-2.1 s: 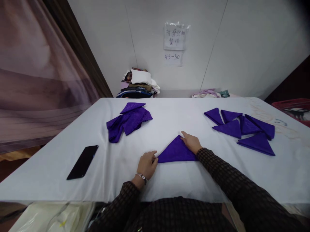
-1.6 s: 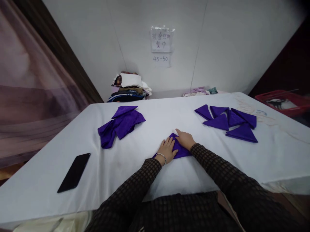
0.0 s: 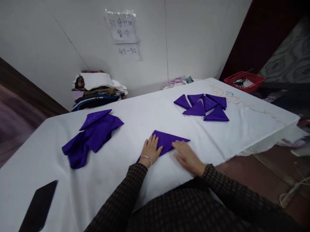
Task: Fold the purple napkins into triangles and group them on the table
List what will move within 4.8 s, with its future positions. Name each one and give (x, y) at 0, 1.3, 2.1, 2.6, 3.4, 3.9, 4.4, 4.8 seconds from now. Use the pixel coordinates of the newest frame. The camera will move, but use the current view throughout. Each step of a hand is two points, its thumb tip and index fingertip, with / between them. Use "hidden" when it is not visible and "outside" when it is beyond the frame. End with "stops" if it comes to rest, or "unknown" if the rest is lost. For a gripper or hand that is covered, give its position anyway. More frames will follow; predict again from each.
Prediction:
purple napkin: (164, 143) (162, 144) (162, 145) (160, 146) (160, 148) (159, 152) (158, 152) (159, 155)
left hand: (161, 146)/(158, 137) (162, 147)/(157, 138) (162, 147)/(158, 137) (151, 160)/(148, 148) (137, 170)/(137, 168) (136, 178)/(138, 179) (136, 181)/(150, 166) (144, 184)/(155, 176)
right hand: (177, 154)/(172, 143) (182, 140)/(181, 137) (155, 146)/(155, 135) (156, 147)/(155, 135) unknown

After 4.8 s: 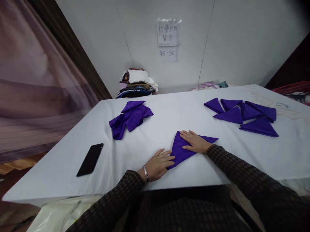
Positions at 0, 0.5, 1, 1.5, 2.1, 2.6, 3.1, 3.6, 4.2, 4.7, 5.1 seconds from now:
purple napkin: (183, 148) (189, 151) (195, 155) (195, 154) (195, 153) stops
left hand: (166, 169)/(177, 166) (178, 170)/(186, 168) (184, 146)/(187, 150) (182, 153)/(184, 148) (181, 152)/(180, 144) (180, 150)/(181, 145) (179, 149)/(179, 145) (177, 148)/(178, 144) (176, 147)/(177, 144) (180, 148)/(182, 143) (208, 175)/(204, 155)
right hand: (183, 149)/(179, 136) (186, 180)/(179, 158) (194, 160)/(189, 156) (203, 149)/(201, 148) (206, 146)/(206, 142) (207, 145)/(209, 135) (207, 143)/(208, 133) (207, 144)/(207, 133) (207, 142)/(205, 138) stops

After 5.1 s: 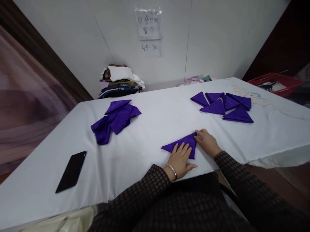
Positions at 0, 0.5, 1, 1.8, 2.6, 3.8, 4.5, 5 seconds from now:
purple napkin: (183, 146) (183, 144) (182, 146) (184, 144) (176, 140) stops
left hand: (198, 167)/(193, 148) (197, 167)/(194, 148) (197, 168)/(192, 149) (185, 156)/(191, 147) (172, 132)/(171, 130) (181, 146)/(181, 136) (169, 150)/(171, 140) (159, 150)/(160, 145)
right hand: (195, 136)/(195, 132) (183, 151)/(179, 138) (188, 143)/(187, 133) (199, 142)/(191, 132) (190, 141)/(192, 142) (177, 153)/(177, 137) (183, 155)/(183, 140) (183, 155)/(182, 140)

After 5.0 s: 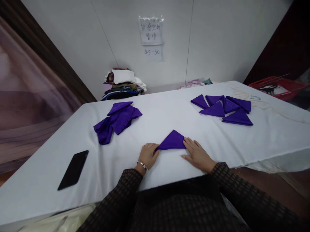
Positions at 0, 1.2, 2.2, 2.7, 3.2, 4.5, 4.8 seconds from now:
left hand: (159, 151)/(160, 146) (156, 151)/(158, 149) (155, 152)/(158, 150) (155, 151)/(158, 152) (152, 154)/(157, 152) (183, 146)/(180, 135) (183, 145)/(180, 135)
right hand: (182, 156)/(182, 142) (183, 156)/(182, 142) (183, 156)/(182, 141) (183, 156)/(182, 142) (183, 156)/(182, 142) (190, 160)/(187, 147) (193, 164)/(190, 150)

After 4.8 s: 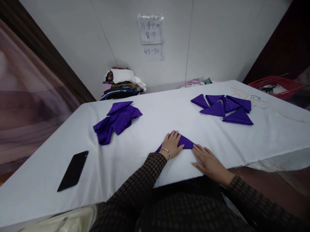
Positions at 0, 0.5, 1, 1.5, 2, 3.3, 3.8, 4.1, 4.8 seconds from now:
left hand: (184, 145)/(181, 135) (182, 147)/(182, 136) (182, 145)/(181, 135) (181, 144)/(180, 135) (172, 144)/(168, 134) unknown
right hand: (194, 164)/(190, 149) (171, 154)/(171, 136) (177, 151)/(177, 135) (179, 152)/(179, 138) (179, 152)/(179, 139) (180, 152)/(179, 139) (168, 147)/(168, 134) (172, 148)/(172, 134) (182, 152)/(180, 137)

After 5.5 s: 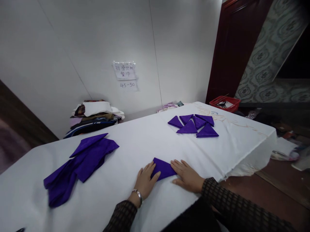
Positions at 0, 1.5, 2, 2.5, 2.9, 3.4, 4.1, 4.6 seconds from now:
purple napkin: (160, 171) (156, 170) (154, 174) (154, 177) (153, 179) (154, 177) (157, 158) (157, 157)
left hand: (158, 173)/(156, 164) (158, 176)/(159, 164) (156, 179)/(159, 165) (157, 182)/(159, 167) (142, 196)/(140, 182) (138, 198)/(137, 188) (143, 167)/(144, 163) (144, 167)/(144, 164)
right hand: (173, 184)/(169, 164) (155, 179)/(154, 159) (148, 181)/(146, 163) (148, 183)/(145, 166) (150, 184)/(147, 170) (151, 182)/(149, 168) (153, 160)/(153, 152) (153, 161)/(153, 152)

